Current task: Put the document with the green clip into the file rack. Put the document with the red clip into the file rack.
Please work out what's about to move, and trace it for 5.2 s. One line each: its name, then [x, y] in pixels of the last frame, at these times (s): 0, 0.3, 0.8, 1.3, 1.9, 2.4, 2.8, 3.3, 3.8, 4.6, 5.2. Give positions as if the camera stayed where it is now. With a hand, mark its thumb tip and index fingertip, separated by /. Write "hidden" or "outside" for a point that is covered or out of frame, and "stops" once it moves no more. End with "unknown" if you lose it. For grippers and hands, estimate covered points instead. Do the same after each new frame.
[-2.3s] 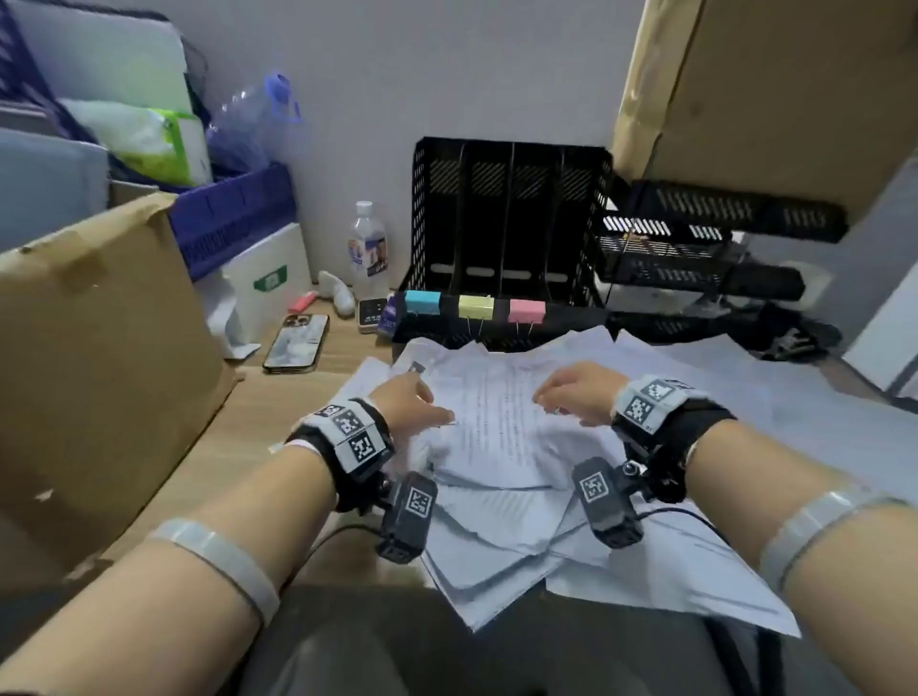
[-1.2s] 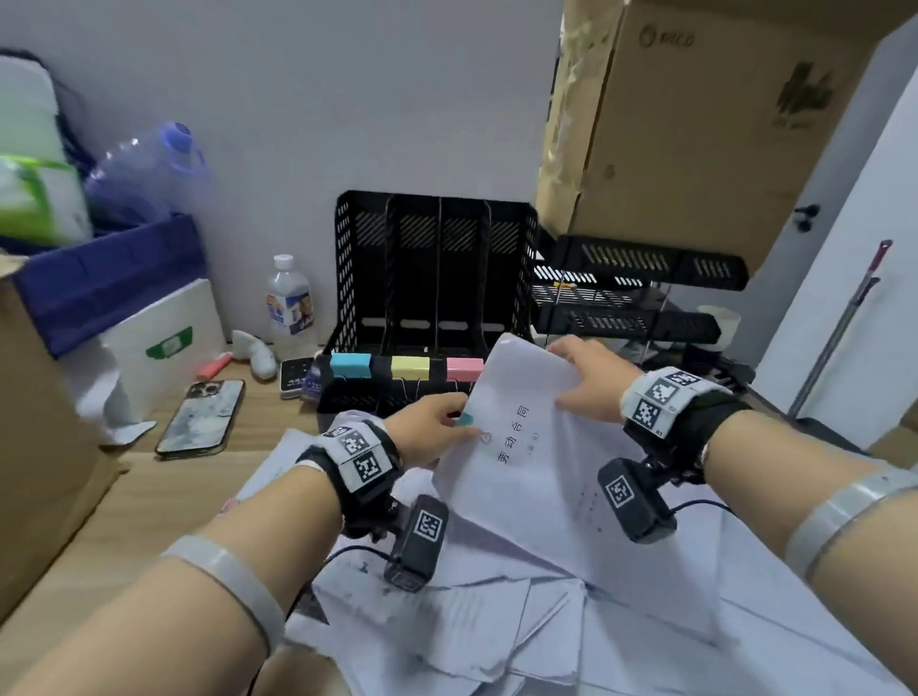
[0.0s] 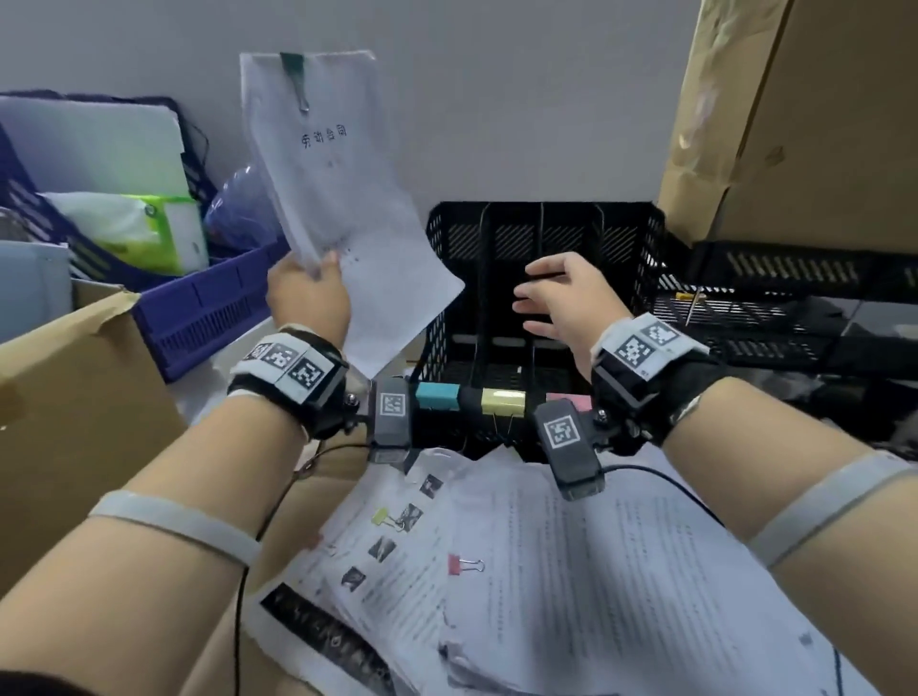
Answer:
green-clipped document with title page: [344, 215] [404, 225] [475, 241] [453, 296] [469, 305] stops
red-clipped text document: [602, 581] [602, 581] [602, 581] [602, 581] [602, 581] [602, 581] [586, 585] [575, 566] [616, 610] [632, 518] [662, 250]
left hand: [331, 252]/[333, 262] [374, 266]/[379, 280] [456, 296]/[455, 245] [453, 354]/[428, 349] [486, 569]/[446, 516] [512, 572]/[477, 508] [520, 539]/[504, 549] [510, 541]/[504, 536] [510, 493]/[512, 478] [589, 538]/[593, 509] [580, 350]/[608, 300]
right hand: [525, 292]/[525, 273] [510, 305]/[505, 288] [467, 207]/[469, 218] [467, 307]/[457, 316] [539, 509]/[530, 514] [622, 526]/[614, 530] [591, 552]/[595, 563] [597, 525]/[593, 524] [645, 497]/[652, 509] [729, 449]/[738, 484] [567, 292]/[581, 292]

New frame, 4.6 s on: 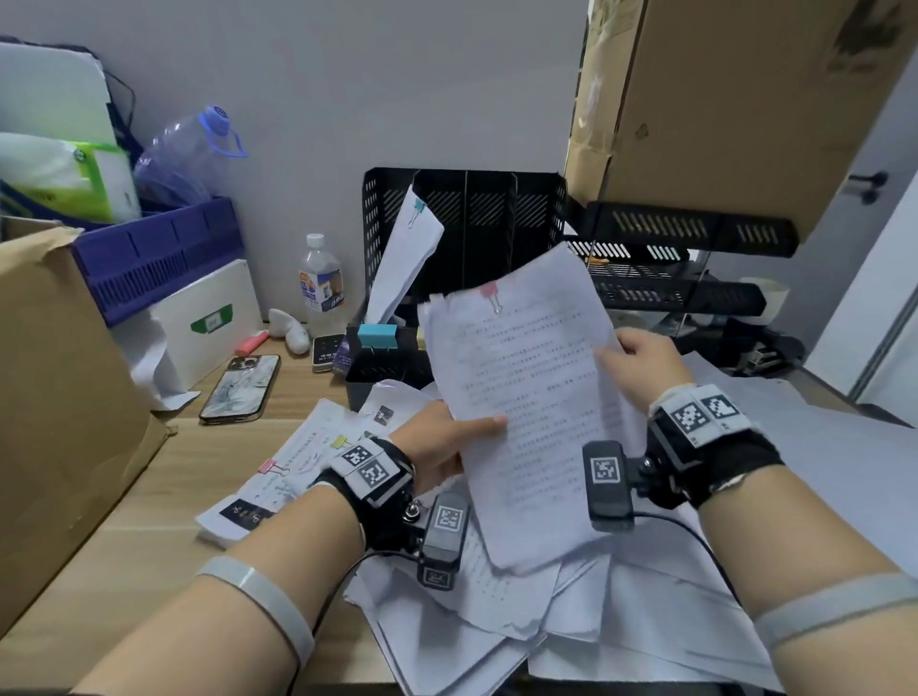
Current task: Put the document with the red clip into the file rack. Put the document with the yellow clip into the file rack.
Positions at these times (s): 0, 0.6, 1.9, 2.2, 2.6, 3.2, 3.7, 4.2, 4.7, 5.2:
green-clipped document with title page: [403, 255] [403, 255] [403, 255] [403, 255] [403, 255] [403, 255] [403, 255] [403, 255] [403, 255] [377, 236]
red-clipped text document: [534, 402] [544, 184] [485, 272] [496, 275] stops
yellow-clipped document with pictures: [495, 591] [495, 591] [495, 591] [495, 591] [426, 491] [466, 464] [472, 460] [445, 349] [482, 189] [455, 158]
left hand: [504, 427]/[508, 409] [492, 275]/[513, 236] [448, 350]/[453, 319] [392, 397]/[397, 393] [366, 414]/[367, 396] [412, 426]/[414, 421] [440, 450]/[452, 436] [418, 364]/[426, 357] [489, 303]/[474, 244] [412, 311]/[386, 264]
right hand: [606, 350]/[611, 374] [478, 221]/[491, 227] [499, 288]/[495, 287] [456, 416]/[470, 409] [482, 426]/[501, 436] [533, 434]/[529, 440] [547, 417]/[535, 419] [529, 346]/[553, 319] [495, 236]/[495, 211] [480, 186]/[478, 175]

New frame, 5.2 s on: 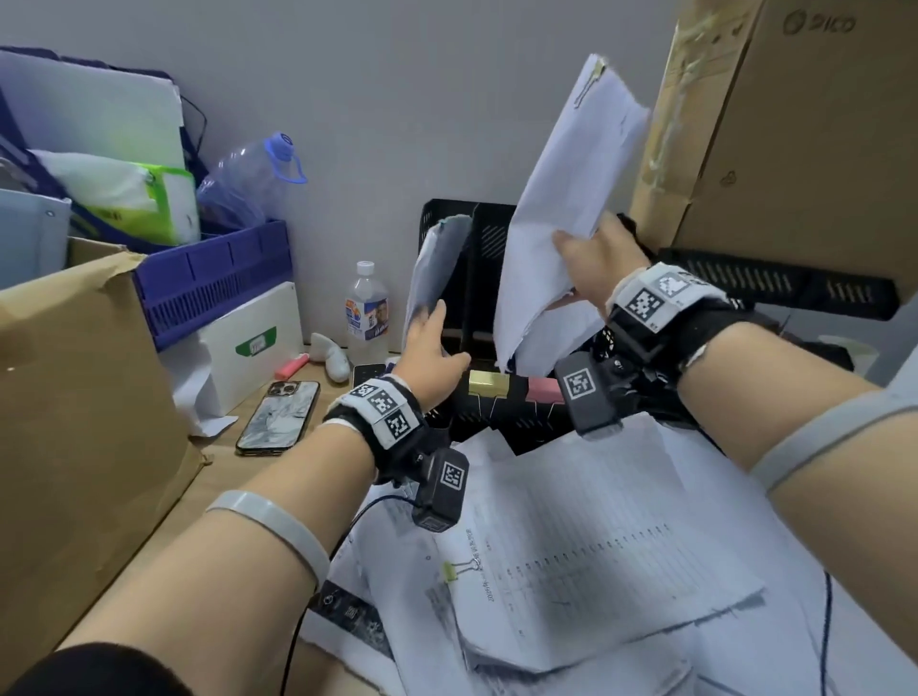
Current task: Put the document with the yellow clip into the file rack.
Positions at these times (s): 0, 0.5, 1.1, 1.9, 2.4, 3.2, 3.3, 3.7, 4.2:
green-clipped document with title page: [435, 273] [441, 285] [435, 279] [436, 277] [438, 275] [455, 272] stops
yellow-clipped document with pictures: [562, 215] [510, 251] [516, 248] [567, 168] [589, 196] [597, 196] [609, 190] [561, 217] [491, 290]
left hand: [466, 355]/[442, 303] [473, 362]/[442, 305] [470, 363]/[425, 306] [468, 364]/[423, 309] [473, 348]/[425, 305] [519, 289]/[511, 260] [516, 292]/[510, 262] [500, 311]/[487, 279] [494, 331]/[492, 290]
right hand: [557, 232]/[553, 219] [513, 276]/[509, 264] [515, 280]/[520, 268] [563, 176]/[572, 181] [574, 207]/[577, 212] [602, 213]/[594, 221] [606, 213]/[600, 217] [568, 231]/[565, 223] [485, 311]/[484, 302]

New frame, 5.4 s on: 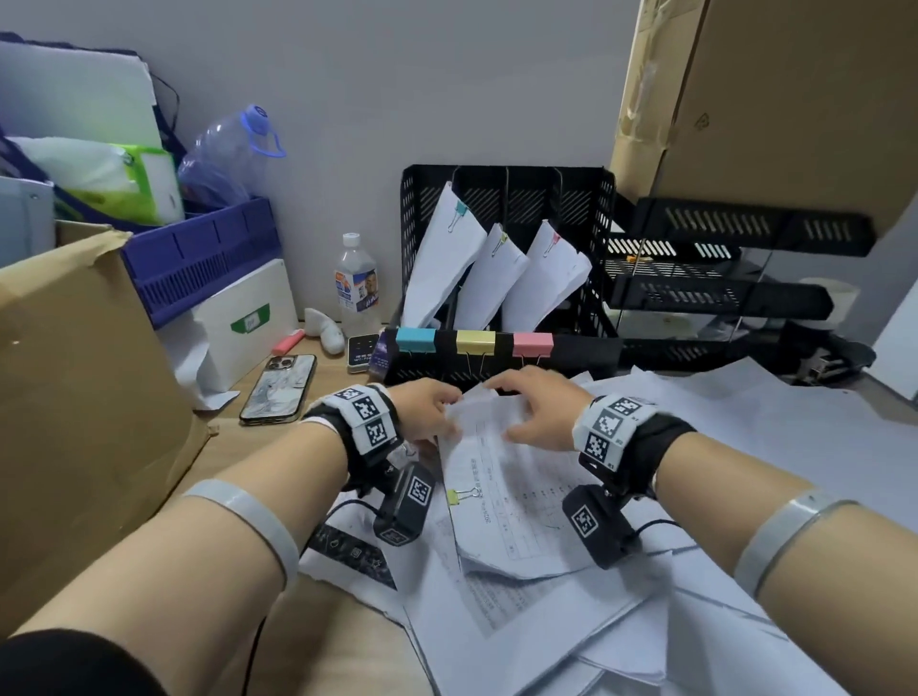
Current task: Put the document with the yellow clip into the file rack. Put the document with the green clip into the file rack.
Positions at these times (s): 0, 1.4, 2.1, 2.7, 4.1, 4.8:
yellow-clipped document with pictures: [488, 280] [488, 280] [488, 280] [448, 223] [476, 266] [476, 266]
yellow-clipped document with table: [531, 481] [554, 255] [597, 105] [509, 176] [484, 249] [484, 249]
green-clipped document with gray text blocks: [502, 603] [502, 603] [502, 603] [502, 603] [469, 539] [473, 501]
left hand: [458, 434]/[462, 423] [483, 276]/[488, 282] [501, 324]/[504, 295] [452, 295]/[442, 242] [413, 417]/[427, 410] [404, 427]/[402, 422]
right hand: [504, 430]/[486, 385] [529, 260]/[563, 218] [603, 147]/[591, 118] [508, 215]/[514, 186] [513, 467]/[521, 466] [544, 445]/[540, 445]

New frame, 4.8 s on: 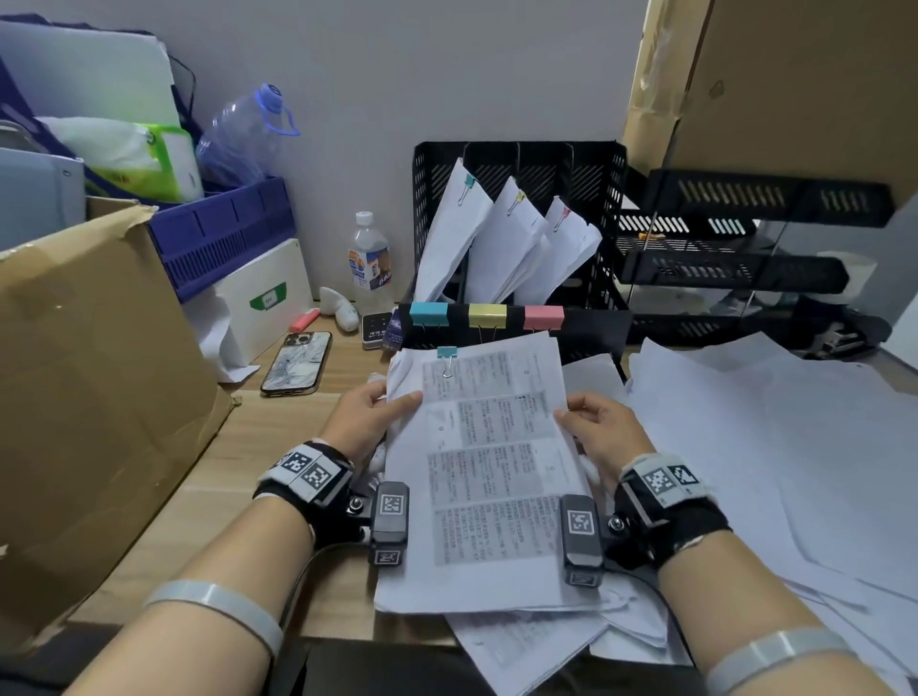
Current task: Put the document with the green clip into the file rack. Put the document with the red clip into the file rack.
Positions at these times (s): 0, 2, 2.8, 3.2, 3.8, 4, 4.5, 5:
green-clipped document with title page: [450, 230] [431, 205] [401, 206] [388, 213] [395, 214] [428, 181] [416, 219] [443, 242]
green-clipped document with gray text blocks: [485, 466] [536, 59] [427, 180] [427, 138] [431, 148] [395, 172] [432, 221] [453, 241]
left hand: [418, 396]/[416, 392] [452, 287]/[429, 253] [434, 288]/[418, 242] [422, 290]/[398, 240] [427, 286]/[394, 239] [431, 283]/[408, 236] [440, 282]/[426, 254] [438, 354]/[433, 361]
right hand: [554, 414]/[550, 414] [523, 110]/[538, 113] [438, 245]/[443, 243] [445, 200]/[434, 195] [447, 203]/[432, 201] [426, 233]/[421, 253] [433, 269]/[433, 286] [450, 385]/[442, 391]

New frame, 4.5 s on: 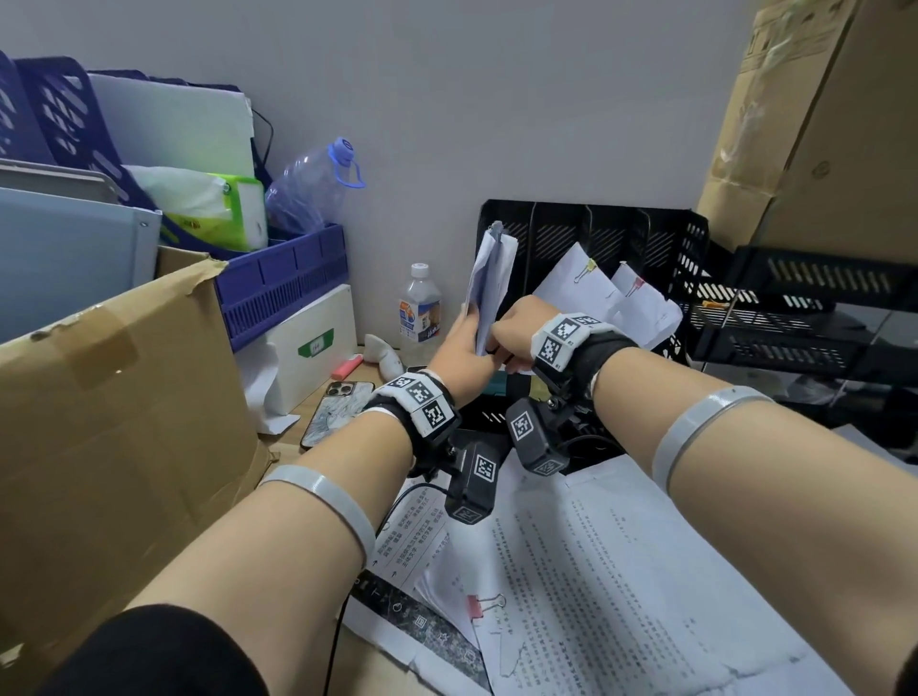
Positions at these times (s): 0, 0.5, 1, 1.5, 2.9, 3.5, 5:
green-clipped document with title page: [479, 280] [505, 305] stops
red-clipped text document: [643, 307] [643, 307] [643, 307] [643, 307] [643, 307] [608, 289] [630, 314]
green-clipped document with gray text blocks: [496, 284] [517, 305] stops
red-clipped worn text document: [617, 581] [617, 581] [572, 611] [614, 561] [824, 336] [770, 293] [658, 320]
left hand: [502, 350]/[487, 317] [498, 432]/[491, 438] [482, 525]/[484, 516] [510, 480]/[513, 464] [741, 408]/[740, 352] [629, 367]/[596, 312] [575, 392]/[596, 378]
right hand: [497, 337]/[494, 354] [511, 471]/[500, 474] [537, 530]/[538, 499] [658, 467]/[641, 462] [711, 367]/[702, 368] [769, 303]/[754, 312] [606, 440]/[609, 436]

